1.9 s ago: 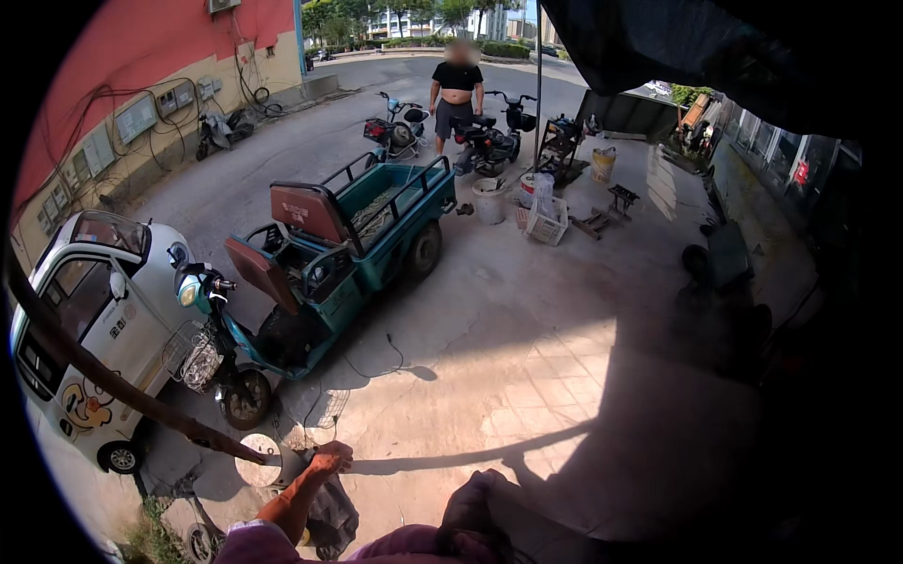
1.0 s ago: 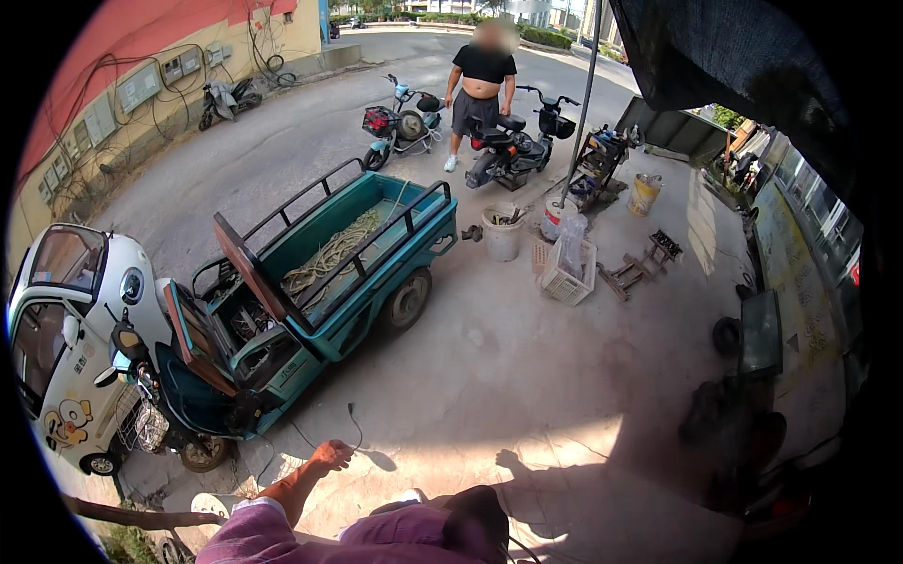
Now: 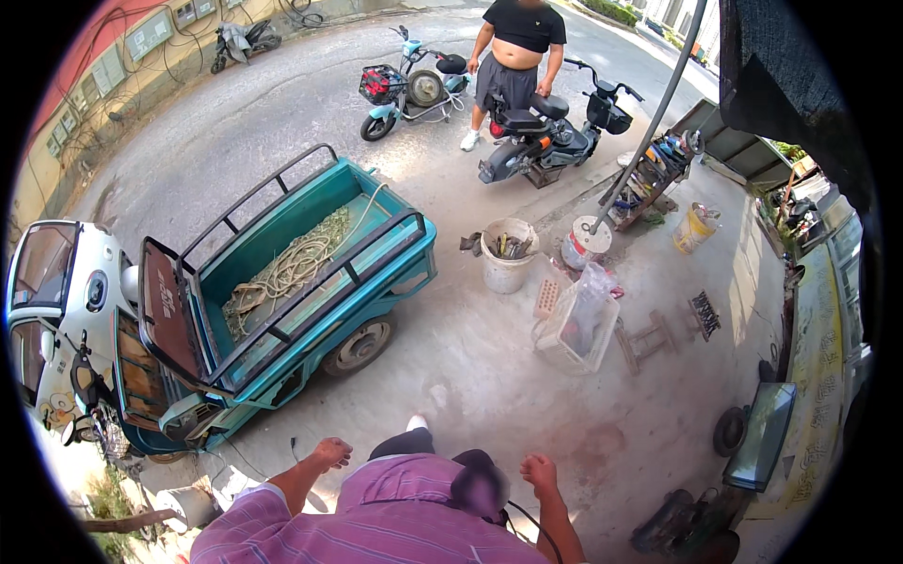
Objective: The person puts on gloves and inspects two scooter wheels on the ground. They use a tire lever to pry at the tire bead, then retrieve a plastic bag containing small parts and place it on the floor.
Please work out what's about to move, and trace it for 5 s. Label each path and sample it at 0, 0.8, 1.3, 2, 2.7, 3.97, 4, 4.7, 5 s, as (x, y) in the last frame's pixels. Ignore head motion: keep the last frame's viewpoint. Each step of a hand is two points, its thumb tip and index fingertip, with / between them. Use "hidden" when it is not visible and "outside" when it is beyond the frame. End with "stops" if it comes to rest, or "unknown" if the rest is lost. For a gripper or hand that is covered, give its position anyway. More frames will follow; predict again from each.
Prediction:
left hand: (351, 449)/(350, 451) (402, 377)/(403, 380) (408, 314)/(407, 319) (440, 229)/(436, 237) (431, 154)/(425, 156) (420, 135)/(418, 137) (425, 141)/(424, 143) (440, 183)/(445, 188) (443, 185)/(446, 189)
right hand: (527, 458)/(526, 456) (581, 292)/(578, 294) (539, 313)/(537, 316) (541, 251)/(539, 256) (474, 246)/(472, 245) (435, 198)/(432, 201) (439, 201)/(437, 204) (472, 252)/(475, 256) (478, 242)/(478, 244)

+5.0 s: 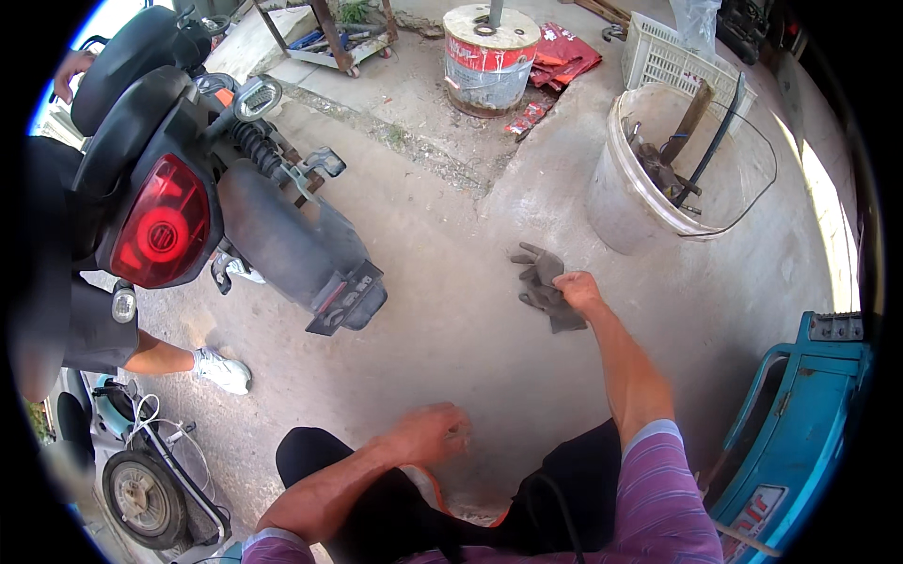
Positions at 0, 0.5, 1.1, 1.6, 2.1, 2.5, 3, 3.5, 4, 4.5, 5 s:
grey work glove: (545, 274) (469, 297) (480, 306) (494, 313) (499, 314) (494, 321) (457, 324) (484, 334) (490, 341) (464, 318) (449, 315)
left hand: (464, 443)/(467, 424) (477, 336)/(468, 326) (447, 310)/(458, 320) (476, 347)/(471, 335) (441, 311)/(444, 312) (471, 326)/(479, 325) (464, 326)/(462, 327) (462, 326)/(461, 315) (479, 342)/(475, 341) (458, 299)/(469, 305) (463, 308)/(467, 311)
right hand: (557, 283)/(554, 283) (494, 335)/(490, 330) (503, 318)/(489, 308) (520, 293)/(508, 292) (528, 287)/(522, 298) (521, 298)/(511, 305) (477, 349)/(486, 332) (511, 314)/(515, 317) (500, 311)/(505, 315) (468, 367)/(478, 363) (465, 374)/(472, 371)

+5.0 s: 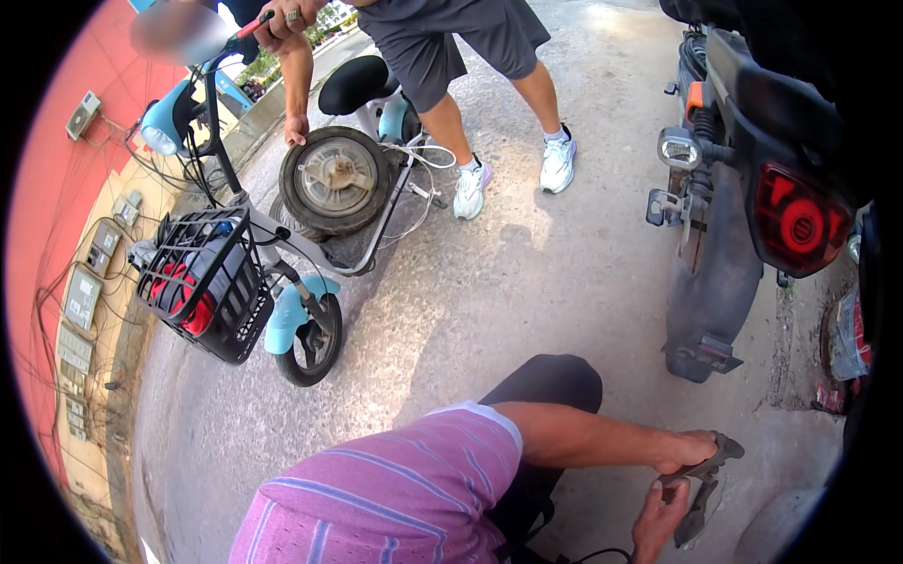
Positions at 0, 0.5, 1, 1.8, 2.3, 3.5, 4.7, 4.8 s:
grey work glove: (713, 455) (700, 459) (704, 453) (685, 449) (701, 439) (680, 444) (688, 468) (680, 482)
grey work glove: (694, 517) (694, 517) (694, 517) (694, 517) (694, 517) (708, 489) stops
left hand: (718, 463)/(715, 467) (696, 463)/(697, 467) (717, 455)/(717, 463) (719, 428)/(706, 464) (733, 419)/(735, 447) (713, 460)/(700, 459) (706, 490)/(702, 480) (695, 506)/(691, 493)
right hand: (659, 486)/(663, 491) (659, 490)/(665, 494) (644, 486)/(638, 496) (620, 489)/(616, 499) (610, 482)/(615, 491) (703, 499)/(707, 499) (722, 499)/(719, 493) (714, 495)/(714, 489)

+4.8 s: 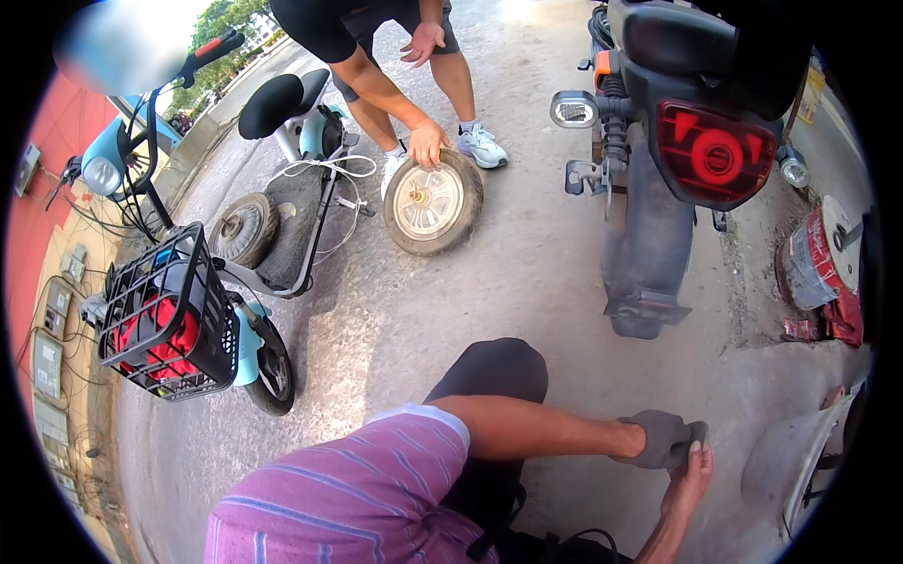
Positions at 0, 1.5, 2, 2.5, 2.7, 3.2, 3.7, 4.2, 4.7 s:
grey work glove: (655, 437) (657, 426) (648, 412) (640, 414) (642, 416) (649, 433) (652, 442) (650, 458) (651, 457)
grey work glove: (686, 444) (660, 458) (660, 444) (656, 437) (660, 440) (683, 433) (677, 423) (687, 421) (679, 423)
left hand: (677, 457)/(670, 446) (667, 466)/(660, 463) (659, 439)/(644, 446) (638, 442)/(638, 434) (646, 442)/(644, 434) (659, 454)/(671, 445) (651, 460)/(659, 447) (650, 478)/(653, 474) (655, 480)/(662, 475)
right hand: (696, 443)/(695, 437) (691, 452)/(692, 437) (689, 451)/(697, 436) (656, 455)/(652, 440) (650, 455)/(643, 441) (690, 448)/(693, 433) (687, 444)/(683, 432) (696, 439)/(689, 423) (694, 438)/(684, 425)

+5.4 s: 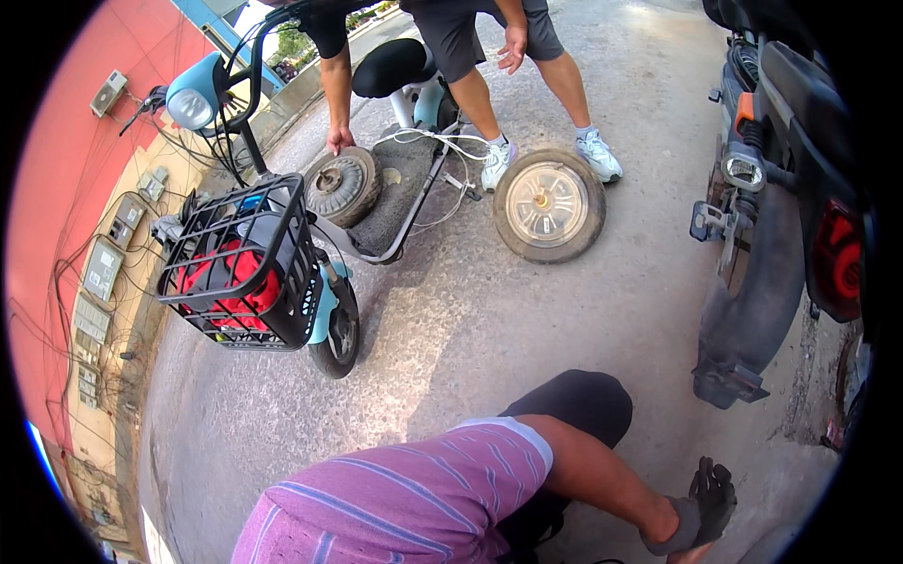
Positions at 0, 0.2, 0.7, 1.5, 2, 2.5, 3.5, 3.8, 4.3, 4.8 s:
grey work glove: (677, 525) (678, 526) (677, 525) (667, 542) (665, 543) (668, 481) (421, 247) (431, 263) (429, 235) (442, 224)
grey work glove: (714, 495) (719, 494) (720, 493) (708, 509) (710, 507) (697, 514) (694, 494) (697, 503) (698, 503) (688, 509)
scooter wheel with dark ribbed hub motor and cable: (339, 186) (339, 186) (339, 186) (339, 186) (339, 186) (339, 186) (464, 228) (478, 232) (484, 233) (491, 230)
left hand: (669, 548)/(678, 542) (666, 554)/(675, 547) (676, 551)/(685, 546) (653, 561)/(658, 557) (650, 558)/(655, 551) (652, 516)/(657, 501) (422, 221)/(436, 220) (439, 243)/(445, 246) (436, 214)/(443, 219) (462, 207)/(465, 204)
right hand: (733, 484)/(723, 468) (741, 487)/(731, 467) (737, 482)/(731, 465) (739, 495)/(732, 474) (736, 489)/(732, 462) (710, 492)/(705, 479) (685, 478)/(682, 480) (689, 490)/(687, 491) (690, 490)/(688, 492) (683, 493)/(678, 495)

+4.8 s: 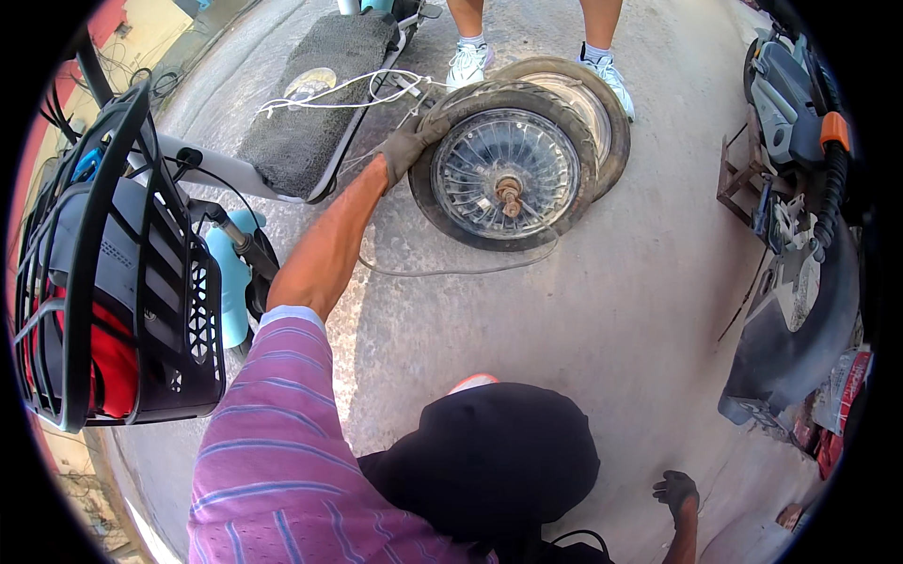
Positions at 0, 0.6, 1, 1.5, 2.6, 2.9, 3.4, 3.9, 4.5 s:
grey work glove: (406, 147) (388, 153) (383, 159) (390, 173) (476, 89) (418, 104) (335, 161) (332, 207) (368, 222)
scooter wheel with dark ribbed hub motor and cable: (504, 169) (503, 171) (492, 166) (498, 170) (502, 177) (480, 187) (436, 202) (440, 221) (467, 226)
left hand: (441, 123)/(439, 118) (424, 122)/(427, 117) (412, 122)/(422, 120) (414, 132)/(417, 127) (521, 103)/(492, 76) (466, 109)/(429, 87) (382, 133)/(346, 131) (375, 174)/(344, 173) (412, 184)/(393, 162)

